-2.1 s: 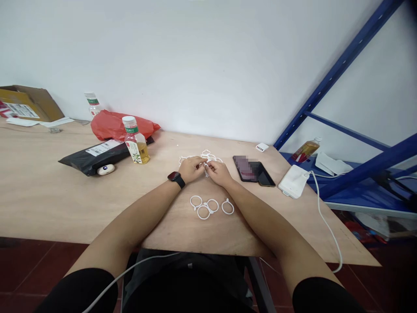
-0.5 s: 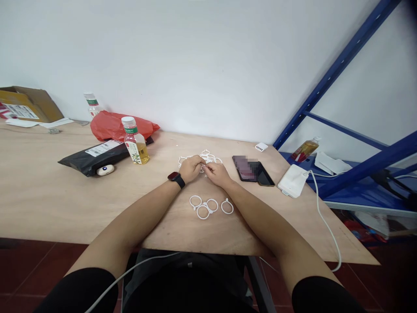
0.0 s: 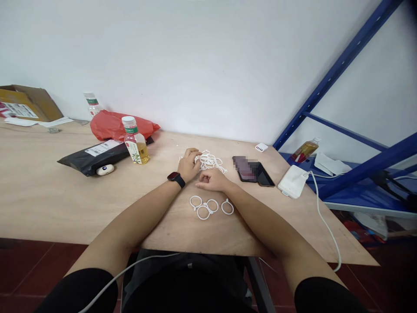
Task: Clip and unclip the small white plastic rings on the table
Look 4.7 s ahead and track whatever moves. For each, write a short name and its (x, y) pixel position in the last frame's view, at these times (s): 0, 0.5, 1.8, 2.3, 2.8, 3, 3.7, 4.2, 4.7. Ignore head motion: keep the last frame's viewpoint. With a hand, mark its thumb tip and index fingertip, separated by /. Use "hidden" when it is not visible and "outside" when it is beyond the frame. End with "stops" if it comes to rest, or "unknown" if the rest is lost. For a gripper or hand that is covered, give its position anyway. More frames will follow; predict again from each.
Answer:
white plastic ring: (196, 202) (199, 184) (206, 165) (207, 166) (206, 165) (206, 167) hidden hidden hidden
white plastic ring: (212, 206) (212, 206) (212, 206) (212, 206) (212, 206) (212, 206) (213, 204) (211, 172) (204, 165)
left hand: (198, 160)/(201, 155) (199, 160)/(202, 158) (199, 160)/(205, 157) (204, 166)/(210, 164) (201, 165)/(206, 166) (202, 164)/(209, 161) (215, 201)/(216, 189) (210, 170)/(210, 171) (199, 163)/(202, 158)
right hand: (196, 184)/(201, 182) (202, 180)/(202, 181) (210, 163)/(209, 160) (209, 166)/(205, 165) (205, 168)/(203, 167) (207, 166)/(206, 165) (213, 163)/(210, 160) (215, 159)/(213, 157) (206, 168)/(201, 159)

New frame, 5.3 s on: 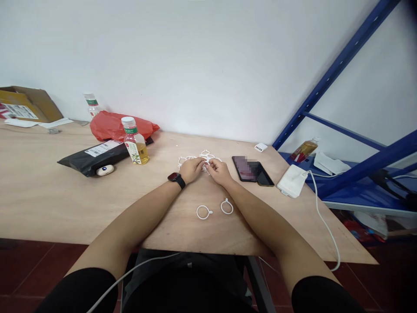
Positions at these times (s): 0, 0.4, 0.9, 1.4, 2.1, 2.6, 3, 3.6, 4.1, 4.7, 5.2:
white plastic ring: (227, 207) (227, 207) (227, 207) (227, 207) (227, 207) (227, 206) (216, 185) (206, 165) (209, 167) stops
left hand: (204, 162)/(207, 162) (205, 163)/(207, 163) (206, 164)/(206, 164) (207, 166)/(206, 167) (208, 165)/(209, 162) (225, 208)/(224, 200) (212, 182)/(214, 183) (203, 163)/(204, 162) (207, 165)/(207, 164) stops

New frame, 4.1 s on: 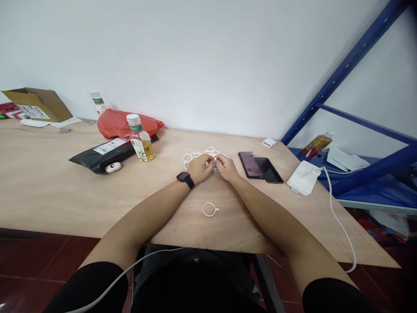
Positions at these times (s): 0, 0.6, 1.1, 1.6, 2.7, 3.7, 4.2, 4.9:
white plastic ring: (209, 210) (209, 210) (209, 210) (209, 210) (205, 166) (210, 168) hidden hidden
left hand: (213, 162)/(213, 161) (213, 163)/(215, 161) (213, 164)/(215, 162) (215, 163)/(219, 162) (202, 165)/(201, 165) (208, 167)/(208, 168) (199, 160)/(194, 152) (202, 171)/(189, 150)
right hand: (216, 161)/(211, 161) (217, 163)/(214, 165) (217, 164)/(213, 165) (219, 162)/(213, 163) (210, 163)/(207, 160) (213, 165)/(209, 167) (217, 156)/(219, 147) (210, 170)/(211, 154)

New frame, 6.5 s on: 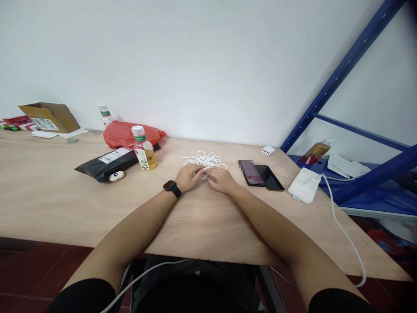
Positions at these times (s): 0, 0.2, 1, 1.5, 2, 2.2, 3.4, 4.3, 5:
white plastic ring: (205, 173) (209, 175) (207, 173) (207, 174) (204, 172) (196, 180) (195, 192) stops
white plastic ring: hidden hidden hidden hidden hidden hidden (206, 173) (206, 178) (203, 194)
left hand: (203, 170)/(206, 168) (207, 175)/(209, 170) (206, 172)/(207, 171) (207, 173)/(207, 174) (203, 170)/(203, 170) (196, 164)/(196, 165) (205, 174)/(207, 175) (204, 174)/(205, 175) (210, 187)/(200, 189)
right hand: (209, 177)/(202, 175) (211, 175)/(206, 175) (209, 174)/(207, 171) (210, 174)/(206, 173) (214, 170)/(210, 168) (217, 172)/(211, 167) (208, 173)/(206, 171) (208, 173)/(207, 175) (211, 176)/(207, 173)

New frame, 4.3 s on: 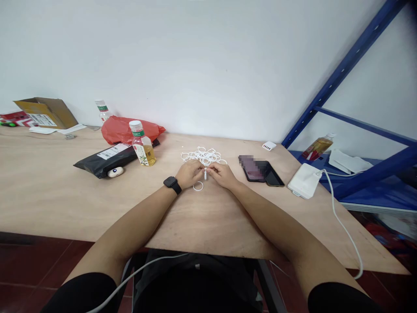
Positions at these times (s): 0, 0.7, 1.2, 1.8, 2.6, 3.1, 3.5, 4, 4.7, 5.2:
white plastic ring: (205, 174) (200, 190) (200, 193) stops
white plastic ring: hidden hidden hidden (204, 168) (204, 169) (194, 184) stops
white plastic ring: hidden hidden hidden hidden hidden hidden (205, 169) (206, 170) (200, 181) (203, 177)
left hand: (203, 170)/(204, 171) (210, 182)/(199, 184) (202, 167)/(202, 163) (204, 167)/(205, 164) (205, 167)/(205, 167) (202, 165)/(200, 170) (205, 171)/(205, 169) (206, 170)/(207, 169) (203, 167)/(202, 167) (210, 179)/(209, 178)

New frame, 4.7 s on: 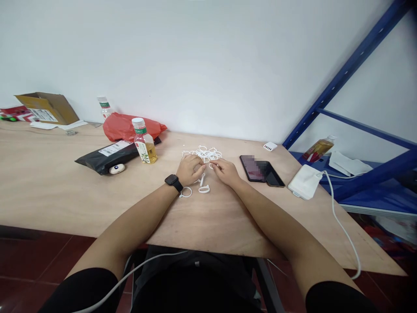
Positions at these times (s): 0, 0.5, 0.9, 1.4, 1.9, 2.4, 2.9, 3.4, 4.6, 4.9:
white plastic ring: (203, 180) (206, 176) (209, 170) (208, 170) (207, 171) (205, 185) stops
white plastic ring: hidden hidden hidden hidden hidden hidden hidden (207, 166) (205, 175) (203, 176)
left hand: (205, 166)/(204, 166) (211, 178)/(210, 177) (208, 171)/(207, 169) (208, 170)/(208, 169) (207, 169)/(207, 169) (207, 169)/(201, 173) (210, 176)/(210, 177) (206, 167)/(207, 168) (200, 160)/(200, 162) (193, 164)/(193, 161)
right hand: (213, 165)/(208, 163) (215, 171)/(210, 170) (212, 170)/(209, 164) (210, 169)/(208, 169) (210, 168)/(206, 168) (223, 160)/(218, 158) (220, 164)/(217, 161) (210, 168)/(204, 164) (209, 171)/(207, 172) (208, 173)/(204, 173)

